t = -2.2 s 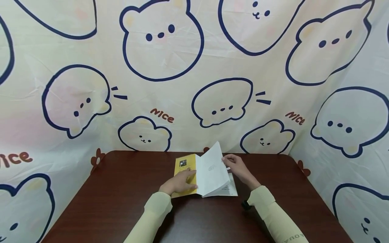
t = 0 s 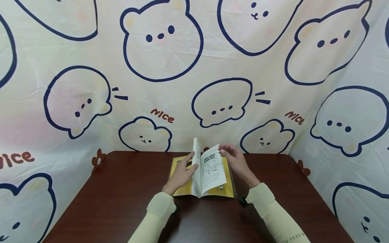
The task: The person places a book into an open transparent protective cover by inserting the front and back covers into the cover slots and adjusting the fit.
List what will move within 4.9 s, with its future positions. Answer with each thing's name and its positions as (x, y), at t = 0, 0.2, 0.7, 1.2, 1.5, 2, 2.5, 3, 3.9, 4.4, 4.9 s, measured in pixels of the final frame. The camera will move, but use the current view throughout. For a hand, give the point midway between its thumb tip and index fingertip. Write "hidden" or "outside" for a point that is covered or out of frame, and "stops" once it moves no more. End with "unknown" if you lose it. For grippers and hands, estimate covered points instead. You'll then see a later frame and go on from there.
yellow paperback book: (201, 174) (201, 174) (200, 174) (199, 174) (199, 175) (197, 175) (196, 175) (194, 175) (190, 175) (189, 175) (195, 174)
left hand: (192, 157) (189, 157) (181, 156) (172, 162) (169, 165) (166, 171) (166, 176) (175, 164) (198, 154) (205, 157) (208, 164)
right hand: (216, 149) (217, 151) (213, 160) (215, 164) (215, 163) (212, 164) (208, 163) (204, 161) (202, 163) (215, 169) (213, 180)

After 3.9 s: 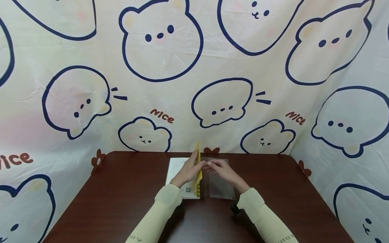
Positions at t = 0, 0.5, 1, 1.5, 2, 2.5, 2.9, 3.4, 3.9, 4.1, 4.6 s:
left hand: (198, 154) (205, 158) (208, 165) (216, 167) (218, 173) (213, 175) (209, 174) (206, 176) stops
right hand: (202, 163) (215, 170) (213, 180) (214, 182) stops

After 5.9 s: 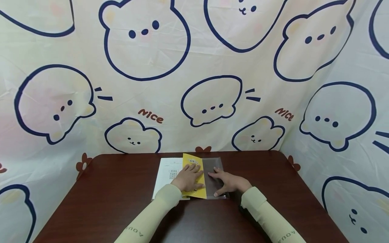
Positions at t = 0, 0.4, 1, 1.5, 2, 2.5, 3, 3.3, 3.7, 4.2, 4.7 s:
yellow paperback book: (181, 177) (182, 177) (183, 177) (184, 177) (184, 177) (185, 177) (186, 177) stops

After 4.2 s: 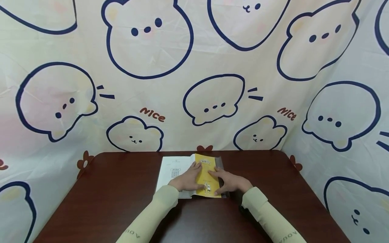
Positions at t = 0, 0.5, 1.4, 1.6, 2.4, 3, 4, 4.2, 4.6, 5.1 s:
transparent plastic book cover: (217, 177) (217, 177) (215, 177) (214, 177) (210, 177) (210, 177) (211, 177) (210, 176) (210, 174) (210, 172)

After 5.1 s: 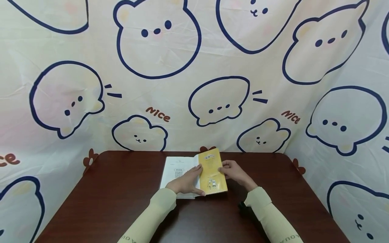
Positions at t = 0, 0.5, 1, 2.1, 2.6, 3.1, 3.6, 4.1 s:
yellow paperback book: (194, 175) (190, 175) (183, 176) (178, 176) (178, 177) (178, 178) (185, 177) (196, 176)
transparent plastic book cover: (213, 173) (207, 170) (197, 168) (181, 174) (178, 177) (178, 178) (185, 177) (196, 176)
left hand: (201, 181) (200, 171) (197, 171) (165, 180) (159, 183) (170, 179) (179, 182) (191, 182)
right hand: (214, 168) (207, 161) (194, 159) (177, 168) (177, 177) (176, 178) (184, 178) (194, 178)

